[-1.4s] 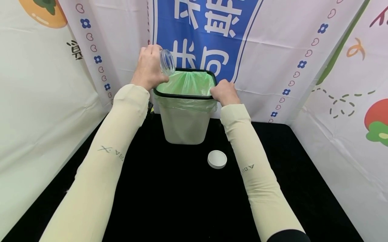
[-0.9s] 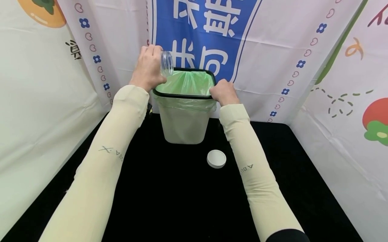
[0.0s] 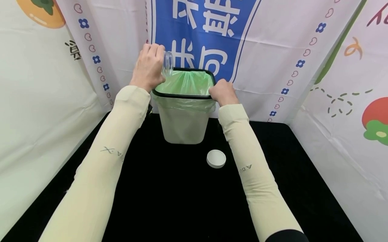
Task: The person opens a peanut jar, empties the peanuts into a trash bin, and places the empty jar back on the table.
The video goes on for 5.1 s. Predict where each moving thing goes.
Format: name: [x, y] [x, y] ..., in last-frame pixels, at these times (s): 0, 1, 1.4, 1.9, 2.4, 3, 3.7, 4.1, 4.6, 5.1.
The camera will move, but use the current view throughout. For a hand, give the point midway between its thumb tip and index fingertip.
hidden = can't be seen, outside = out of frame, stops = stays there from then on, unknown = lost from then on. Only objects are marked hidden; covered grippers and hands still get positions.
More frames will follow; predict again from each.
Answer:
clear plastic jar: [165, 64] [168, 66] [168, 66] [169, 65] [169, 66] [170, 66] [171, 68] [172, 69] stops
left hand: [156, 64] [156, 61] [154, 61] [154, 59] [155, 58] [157, 55] [159, 56] [162, 57] stops

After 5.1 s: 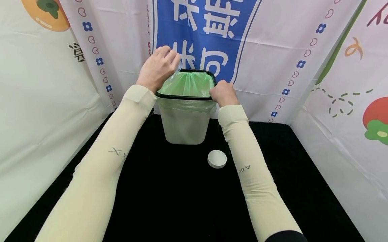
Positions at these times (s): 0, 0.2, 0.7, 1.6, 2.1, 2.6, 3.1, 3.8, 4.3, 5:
left hand: [165, 59] [164, 59] [163, 59] [163, 59] [165, 59] [166, 59] [168, 58] [174, 63] stops

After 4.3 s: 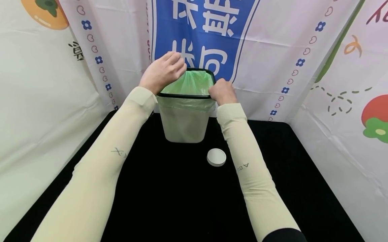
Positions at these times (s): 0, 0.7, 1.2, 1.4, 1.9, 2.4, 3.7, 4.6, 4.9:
clear plastic jar: hidden hidden [180, 67] [177, 69] [175, 67] [172, 67] [162, 65] [165, 70] [165, 73]
left hand: [172, 63] [171, 61] [168, 59] [166, 58] [164, 63] [164, 69] [163, 66] [168, 70] [168, 74]

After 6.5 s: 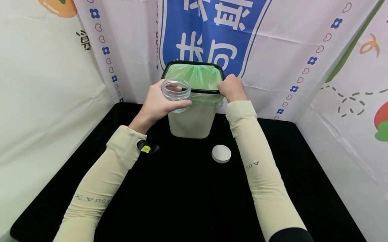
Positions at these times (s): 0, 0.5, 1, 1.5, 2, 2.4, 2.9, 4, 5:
clear plastic jar: [176, 95] [181, 107] [185, 117] [187, 125] [189, 133] [191, 137] [192, 140] [193, 143] [193, 144]
left hand: [179, 94] [182, 105] [187, 115] [188, 123] [189, 130] [190, 134] [192, 137] [193, 140] [193, 142]

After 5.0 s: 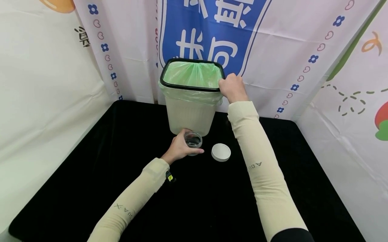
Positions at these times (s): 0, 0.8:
left hand: [192, 141] [181, 137]
right hand: [220, 85] [223, 76]

